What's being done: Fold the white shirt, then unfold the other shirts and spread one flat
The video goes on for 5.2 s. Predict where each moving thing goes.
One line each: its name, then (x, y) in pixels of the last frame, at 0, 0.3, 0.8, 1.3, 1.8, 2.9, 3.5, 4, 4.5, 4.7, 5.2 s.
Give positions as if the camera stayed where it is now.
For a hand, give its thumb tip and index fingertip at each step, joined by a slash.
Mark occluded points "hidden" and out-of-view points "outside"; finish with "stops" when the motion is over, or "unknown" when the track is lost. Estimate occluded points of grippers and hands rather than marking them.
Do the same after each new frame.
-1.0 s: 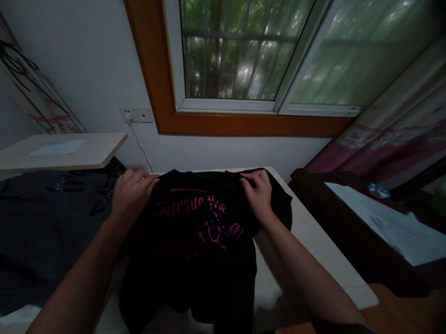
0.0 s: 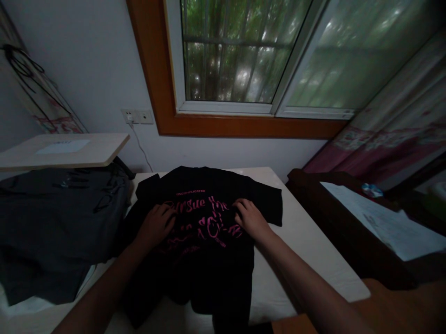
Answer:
black T-shirt with pink lettering: (197, 237) (198, 238) (199, 232) (199, 235) (200, 238) (201, 253) (201, 250) (205, 264) (207, 274) (207, 272) (207, 269)
left hand: (173, 218)/(177, 214) (174, 227)/(178, 219) (177, 217)/(180, 208) (175, 220)/(180, 211) (167, 254)/(175, 240) (161, 254)/(160, 260) (169, 229)/(172, 224) (170, 249)/(160, 261) (180, 233)/(184, 226) (184, 229)/(187, 219) (172, 202)/(173, 195)
right hand: (238, 214)/(232, 207) (242, 207)/(236, 199) (237, 196)/(230, 189) (238, 223)/(239, 214) (245, 238)/(242, 220) (260, 237)/(261, 238) (236, 214)/(234, 212) (258, 250)/(254, 251) (229, 221)/(224, 220) (218, 206)/(213, 205) (214, 202)/(212, 202)

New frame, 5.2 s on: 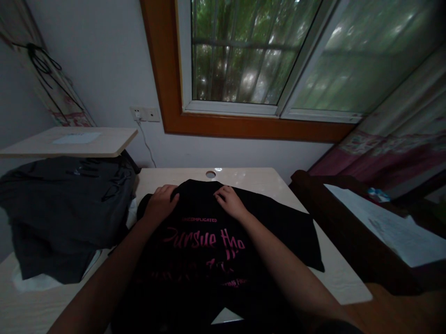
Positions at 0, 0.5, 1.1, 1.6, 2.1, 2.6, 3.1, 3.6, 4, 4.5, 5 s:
black T-shirt with pink lettering: (208, 260) (206, 262) (206, 261) (204, 263) (205, 262) (206, 261) (205, 261) (204, 259) (203, 252) stops
left hand: (176, 194)/(177, 188) (141, 200)/(141, 196) (153, 194)/(154, 187) (90, 188)/(102, 177) (160, 192)/(167, 190) (181, 192)/(181, 186) (169, 196)/(168, 194) (170, 196)/(167, 189) (171, 189)/(166, 181) (169, 189)/(166, 181) (166, 190)/(168, 186)
right hand: (217, 196)/(214, 197) (221, 200)/(217, 199) (228, 202)/(223, 201) (227, 202)/(222, 202) (227, 203)/(222, 202) (233, 199)/(229, 197) (238, 197)/(237, 194) (234, 192)/(234, 188) (229, 183)/(230, 176) (234, 185)/(233, 179) (248, 194)/(246, 188)

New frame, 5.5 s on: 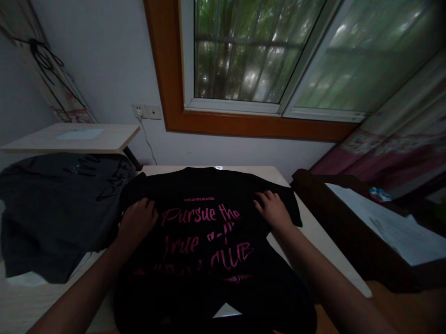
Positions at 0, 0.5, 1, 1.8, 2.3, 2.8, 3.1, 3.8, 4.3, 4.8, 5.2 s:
black T-shirt with pink lettering: (204, 247) (204, 246) (206, 237) (206, 231) (207, 232) (206, 228) (207, 222) (207, 217) (205, 217) (206, 212) (206, 207)
left hand: (155, 211)/(154, 209) (155, 203)/(155, 195) (162, 190)/(162, 182) (164, 191)/(167, 183) (158, 216)/(159, 206) (158, 204)/(161, 195) (161, 197)/(165, 190) (162, 196)/(166, 187) (161, 219)/(165, 208) (162, 207)/(167, 197) (162, 200)/(168, 191)
right hand: (256, 201)/(256, 195) (255, 198)/(256, 197) (252, 185)/(253, 184) (254, 185)/(252, 180) (260, 202)/(260, 195) (259, 198)/(255, 192) (257, 192)/(252, 187) (255, 189)/(252, 183) (260, 208)/(256, 198) (257, 201)/(253, 193) (253, 193)/(249, 186)

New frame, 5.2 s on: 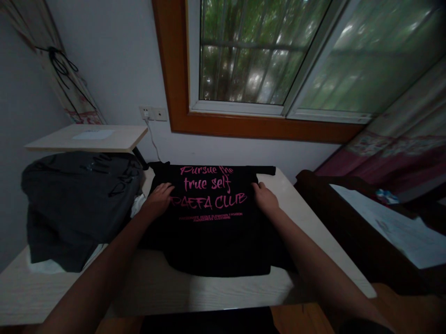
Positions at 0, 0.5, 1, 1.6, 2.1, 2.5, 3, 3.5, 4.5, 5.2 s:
left hand: (168, 197)/(174, 189) (169, 207)/(174, 199) (166, 212)/(172, 202) (169, 198)/(177, 191) (161, 210)/(165, 201) (153, 222)/(151, 210) (162, 231)/(162, 210) (140, 215)/(136, 205) (141, 234)/(146, 220) (156, 199)/(158, 194)
right hand: (256, 192)/(252, 185) (259, 198)/(257, 191) (262, 203)/(257, 195) (260, 196)/(256, 188) (261, 201)/(259, 194) (262, 207)/(259, 201) (262, 207)/(259, 201) (268, 201)/(265, 194) (287, 232)/(278, 218) (267, 194)/(264, 186)

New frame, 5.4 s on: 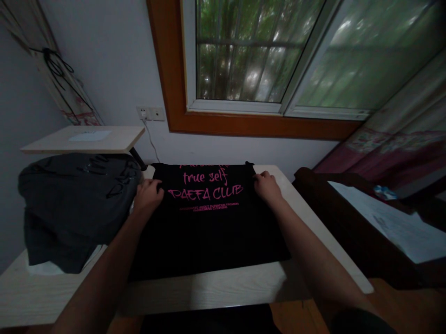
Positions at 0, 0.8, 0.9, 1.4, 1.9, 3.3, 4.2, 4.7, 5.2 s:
black T-shirt with pink lettering: (207, 203) (207, 203) (207, 204) (207, 206) (208, 209) (208, 218) (207, 227) stops
left hand: (160, 189)/(160, 183) (156, 193)/(156, 189) (156, 194)/(155, 189) (155, 198)/(153, 191) (152, 203)/(153, 195) (158, 189)/(155, 187) (143, 214)/(146, 205) (146, 218)/(145, 217) (186, 196)/(185, 186)
right hand: (257, 182)/(254, 177) (260, 186)/(257, 184) (260, 188)/(258, 185) (265, 195)/(265, 191) (268, 203)/(268, 199) (257, 181)/(259, 180) (267, 201)/(267, 198) (276, 209)/(274, 206) (235, 186)/(234, 181)

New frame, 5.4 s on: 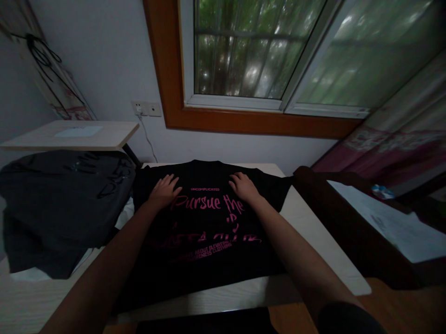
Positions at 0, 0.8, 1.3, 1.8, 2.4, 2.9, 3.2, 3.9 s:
left hand: (181, 188)/(178, 178) (169, 187)/(167, 179) (169, 189)/(170, 181) (173, 193)/(179, 187) (175, 193)/(178, 184) stops
right hand: (231, 182)/(231, 176) (264, 179)/(264, 174) (276, 187)/(276, 182) (275, 186)/(274, 182) (250, 182)/(251, 175) (271, 182)/(269, 177) (283, 186)/(283, 181) (284, 187)/(295, 183)

